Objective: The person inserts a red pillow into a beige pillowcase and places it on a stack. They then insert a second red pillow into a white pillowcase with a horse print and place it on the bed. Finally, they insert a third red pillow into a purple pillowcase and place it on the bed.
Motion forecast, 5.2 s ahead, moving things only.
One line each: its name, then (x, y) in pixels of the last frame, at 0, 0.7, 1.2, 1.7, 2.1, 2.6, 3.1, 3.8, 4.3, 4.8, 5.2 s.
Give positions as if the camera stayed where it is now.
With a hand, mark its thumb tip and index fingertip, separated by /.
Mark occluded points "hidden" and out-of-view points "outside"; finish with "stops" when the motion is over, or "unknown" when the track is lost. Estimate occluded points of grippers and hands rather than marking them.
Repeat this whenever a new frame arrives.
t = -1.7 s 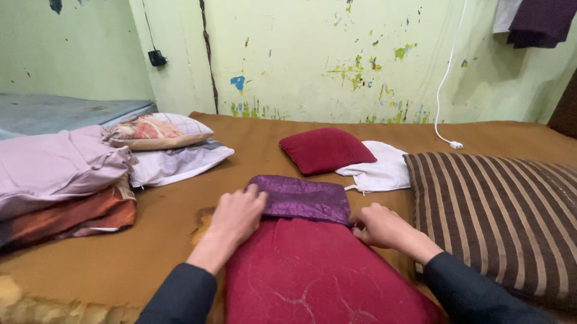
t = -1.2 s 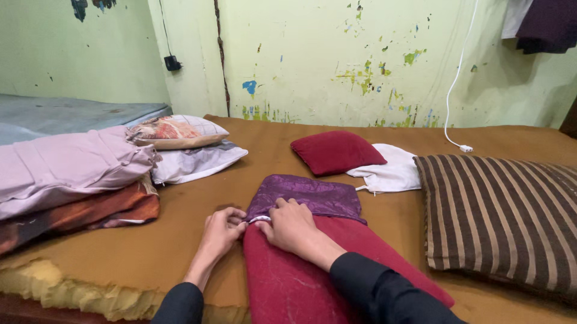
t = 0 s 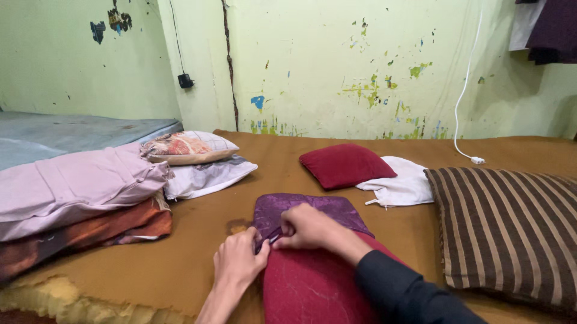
red pillow with pale markings: (326, 281) (340, 280) (335, 278) (315, 243) (315, 246) (318, 257) (309, 250) (314, 258) (311, 251) stops
purple satin pillowcase: (307, 209) (306, 214) (308, 213) (302, 181) (301, 196) (302, 203) (295, 200) (298, 201) stops
left hand: (266, 241)/(255, 238) (265, 244)/(256, 238) (260, 246)/(252, 238) (251, 201)/(247, 194) (265, 210)/(260, 204) (258, 218)/(251, 212) (245, 219)/(242, 217) (246, 234)/(249, 220) (260, 225)/(250, 213) (260, 226)/(246, 228) (252, 212)/(252, 206)
right hand: (281, 246)/(291, 232) (375, 245)/(361, 224) (371, 233)/(372, 229) (363, 197)/(367, 193) (351, 210)/(351, 198) (353, 221)/(353, 211) (345, 211)/(351, 210) (355, 215)/(346, 211) (344, 227)/(342, 212) (347, 221)/(349, 211) (355, 212)/(352, 199)

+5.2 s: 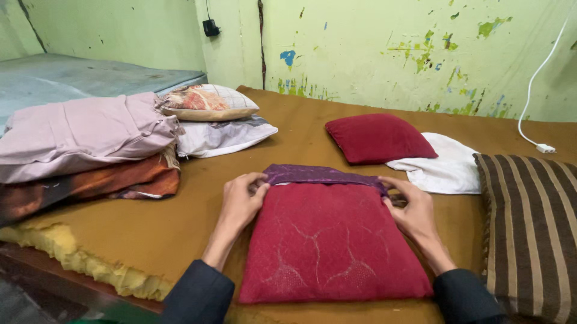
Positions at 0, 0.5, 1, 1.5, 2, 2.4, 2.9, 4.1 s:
red pillow with pale markings: (329, 236) (330, 242) (329, 249) (333, 243) (332, 241) (327, 250) (327, 254) (335, 254)
purple satin pillowcase: (323, 176) (321, 175) (319, 180) (317, 183) (324, 180) (313, 189) (317, 184) (315, 195)
left hand: (266, 185)/(267, 178) (277, 184)/(274, 177) (268, 215)/(262, 208) (272, 212)/(270, 200) (269, 201)/(263, 201) (260, 213)/(256, 194) (264, 208)/(265, 199) (252, 228)/(250, 222)
right hand: (386, 198)/(385, 183) (382, 195)/(385, 189) (385, 222)/(384, 210) (381, 225)/(381, 202) (380, 211)/(394, 212) (376, 212)/(374, 201) (378, 208)/(379, 202) (400, 232)/(408, 228)

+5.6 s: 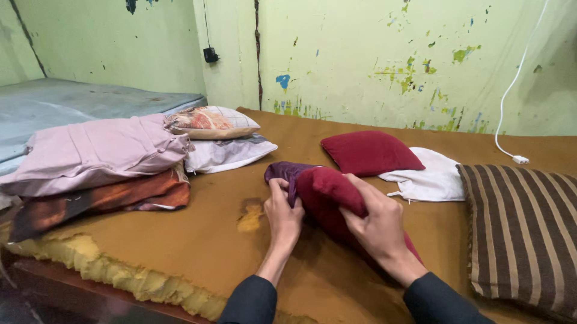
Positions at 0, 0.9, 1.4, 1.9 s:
red pillow with pale markings: (341, 209) (326, 240) (334, 247) (307, 237)
purple satin pillowcase: (287, 176) (312, 195) (306, 198) (299, 196)
left hand: (297, 194)/(286, 183) (257, 237)/(252, 227) (364, 209)/(364, 207) (368, 209)/(367, 201)
right hand: (344, 205)/(349, 172) (293, 261)/(279, 222) (363, 266)/(370, 225) (355, 249)/(362, 225)

